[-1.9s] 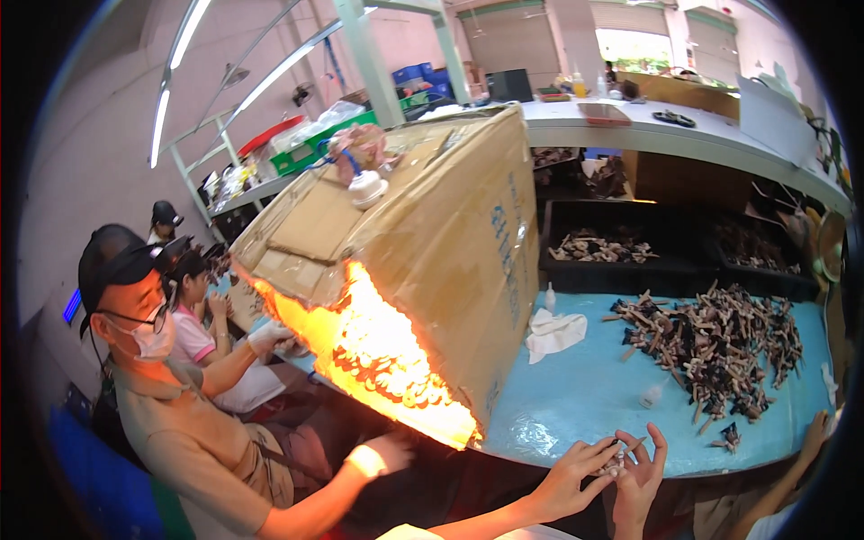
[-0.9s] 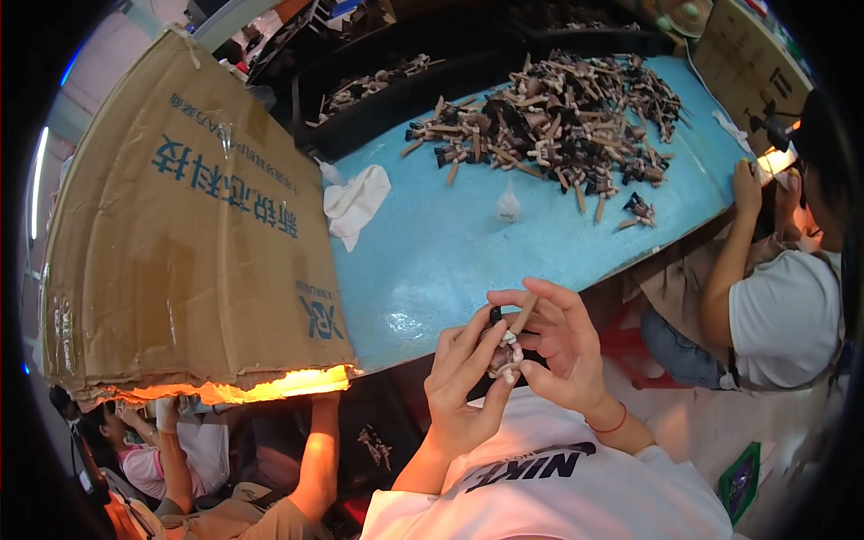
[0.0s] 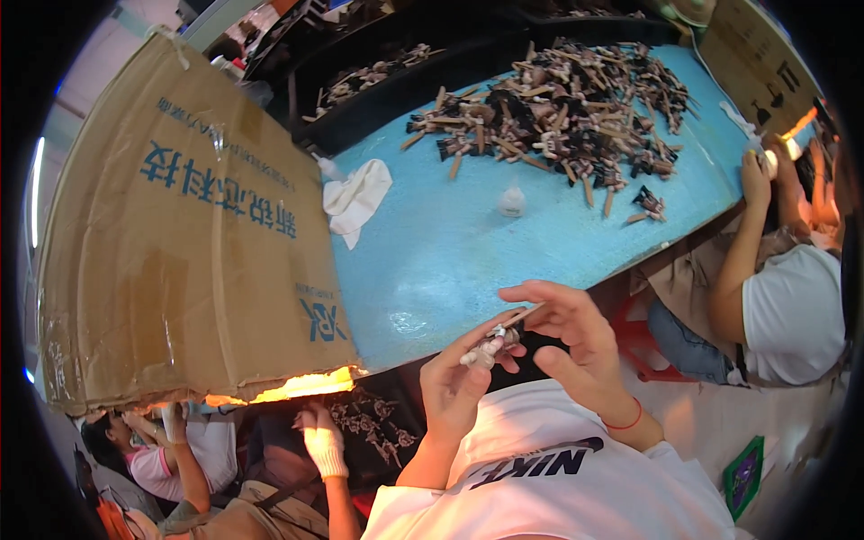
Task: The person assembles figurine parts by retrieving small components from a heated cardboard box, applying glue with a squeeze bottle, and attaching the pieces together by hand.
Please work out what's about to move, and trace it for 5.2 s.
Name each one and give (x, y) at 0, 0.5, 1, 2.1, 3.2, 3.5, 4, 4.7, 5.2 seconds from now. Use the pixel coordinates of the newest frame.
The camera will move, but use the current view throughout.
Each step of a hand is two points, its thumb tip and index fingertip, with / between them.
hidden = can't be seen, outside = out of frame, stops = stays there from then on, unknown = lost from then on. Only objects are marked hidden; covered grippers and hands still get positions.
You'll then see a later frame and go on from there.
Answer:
brown and black figurine with tan sword: (494, 344) (503, 345) (476, 281) hidden hidden hidden hidden hidden hidden
left hand: (487, 371)/(496, 316) (445, 353)/(497, 332) (438, 271)/(475, 266) (465, 351)/(467, 337) (265, 273)/(267, 274) (260, 245)/(260, 240) (250, 269)/(249, 259) (351, 409)/(353, 395) (449, 273)/(453, 262)
right hand: (524, 370)/(526, 290) (516, 370)/(540, 307) (552, 341)/(573, 281) (557, 292)/(548, 276) (522, 295)/(514, 289) (527, 297)/(518, 291) (529, 295)/(520, 291) (524, 303)/(517, 297) (543, 305)/(537, 295)

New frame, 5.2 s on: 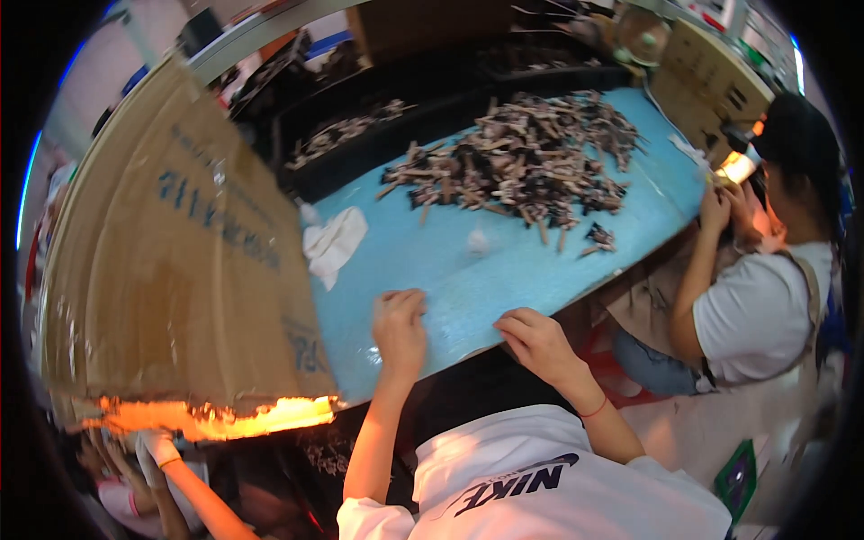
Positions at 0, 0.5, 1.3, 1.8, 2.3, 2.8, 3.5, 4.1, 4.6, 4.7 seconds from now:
brown and black figurine with tan sword: (599, 239) (599, 239) (527, 340) (476, 352) (470, 327) (428, 341) (434, 355) stops
translucent glue squeeze bottle: (478, 243) (478, 243) (478, 243) (478, 243) (508, 236) (524, 311) (525, 369) (523, 375) stops
left hand: (419, 312)/(422, 302) (436, 353)/(441, 339) (498, 353)/(496, 324) (469, 356)/(477, 346) (459, 329)/(475, 325) (443, 349)/(423, 337) (444, 360)/(421, 357) (448, 361)/(425, 357) stops
right hand: (507, 335)/(501, 327) (603, 255)/(605, 232) (543, 355)/(523, 308) (516, 263)/(511, 236) (511, 241)/(508, 221) (539, 318)/(540, 298) (526, 394)/(540, 361) (520, 402)/(534, 368) stops

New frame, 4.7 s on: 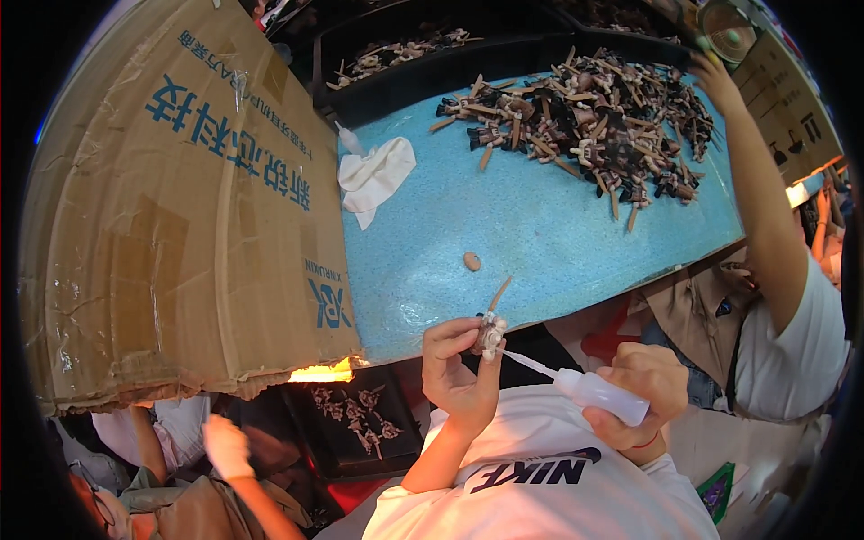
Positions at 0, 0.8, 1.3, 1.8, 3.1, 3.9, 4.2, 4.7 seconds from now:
brown and black figurine with tan sword: (489, 333) (491, 341) (490, 343) (488, 344) (493, 345) (418, 326) stops
translucent glue squeeze bottle: (605, 397) (610, 393) (617, 397) (617, 395) hidden (580, 235) (533, 212) (533, 212)
left hand: (499, 342)/(475, 335) (503, 352)/(476, 340) (507, 355)/(474, 342) (503, 354)/(473, 344) (504, 356)/(479, 343) (427, 335)/(409, 331) (417, 334)/(398, 331) (426, 331)/(403, 328)

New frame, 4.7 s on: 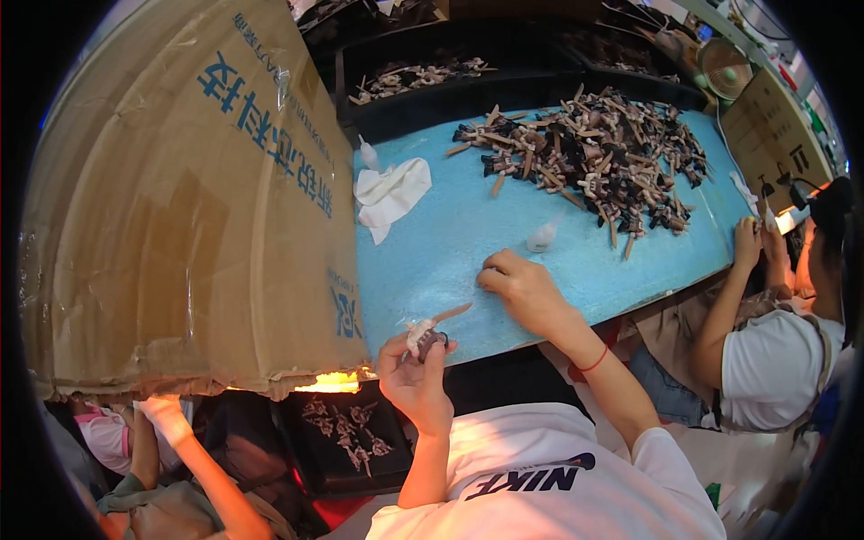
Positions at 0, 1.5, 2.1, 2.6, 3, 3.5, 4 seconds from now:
brown and black figurine with tan sword: (425, 340) (471, 346) (497, 350) (512, 361) (508, 360) (509, 349) (512, 354)
small round tan figurine part: hidden (494, 356) (520, 363) hidden hidden hidden (521, 364)
left hand: (439, 346)/(417, 342) (468, 352)/(455, 347) (492, 377)/(486, 338) (512, 389)/(506, 349) (511, 384)/(504, 345) (505, 375)/(492, 324) (507, 373)/(502, 325)
right hand: (494, 290)/(480, 283) (497, 356)/(500, 342) (525, 360)/(523, 351) (533, 376)/(540, 340) (526, 378)/(531, 323) (555, 344)/(533, 323) (532, 355)/(521, 329)

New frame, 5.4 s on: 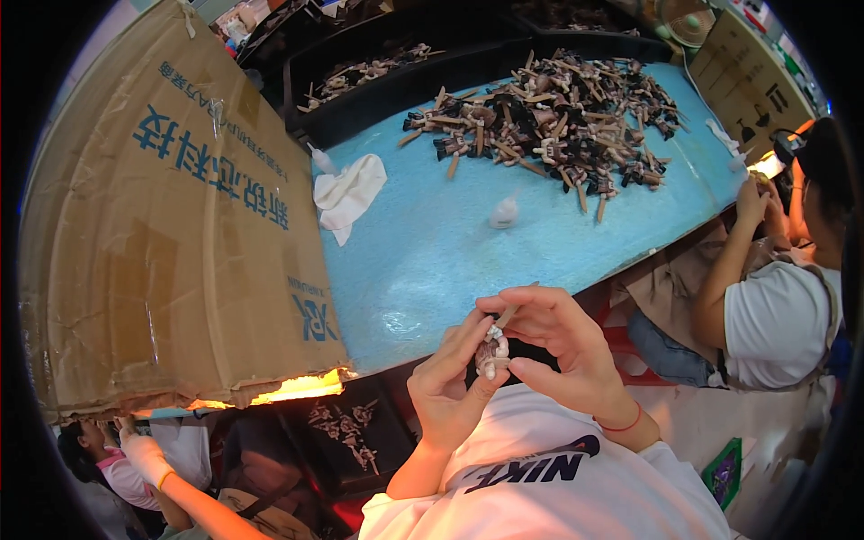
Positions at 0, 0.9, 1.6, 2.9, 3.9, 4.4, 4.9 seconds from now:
brown and black figurine with tan sword: (491, 350) (502, 339) (521, 309) (518, 288) (558, 253) (562, 249) (571, 259)
left hand: (509, 371)/(483, 317) (502, 359)/(493, 311) (489, 336)/(477, 288) (516, 312)/(504, 274) (554, 281)/(548, 228) (499, 240)/(560, 237) (509, 238)/(581, 250)
right hand: (516, 366)/(504, 299) (518, 348)/(519, 263) (492, 342)/(521, 245) (519, 310)/(547, 222) (570, 268)/(594, 178) (600, 284)/(628, 193) (591, 286)/(600, 233)

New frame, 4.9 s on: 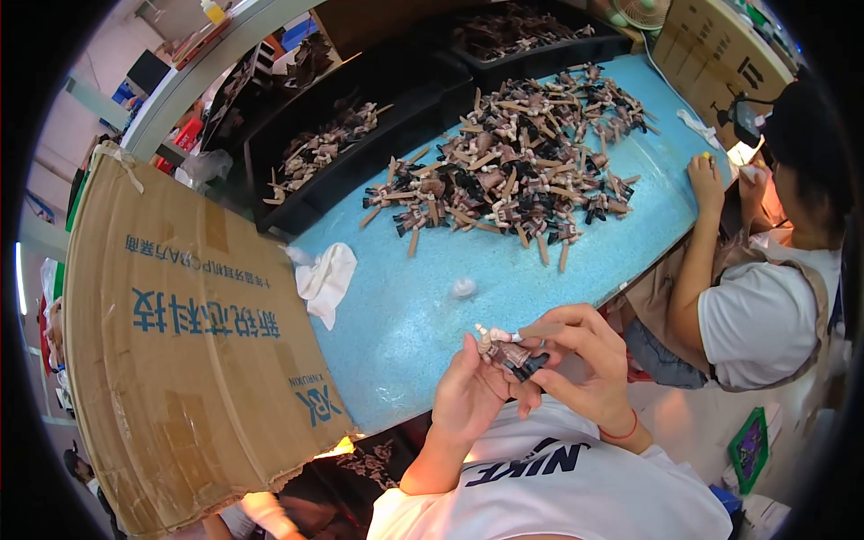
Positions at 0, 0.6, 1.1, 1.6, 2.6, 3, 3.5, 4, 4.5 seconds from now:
brown and black figurine with tan sword: (510, 355) (433, 251) hidden hidden hidden hidden hidden hidden hidden
left hand: (456, 338)/(520, 344) (389, 250)/(427, 237) (356, 247)/(372, 230) (477, 431)/(476, 423) (257, 380)/(245, 374) (240, 371)/(227, 368) (298, 454)/(291, 456) (411, 339)/(410, 331) (422, 373)/(426, 359)
right hand: (532, 374)/(533, 334) (547, 344)/(541, 310) (556, 323)/(547, 297) (519, 317)/(507, 306) (487, 336)/(476, 331) (493, 340)/(482, 335) (486, 347)/(478, 342) (560, 293)/(556, 284) (567, 254)/(569, 231)

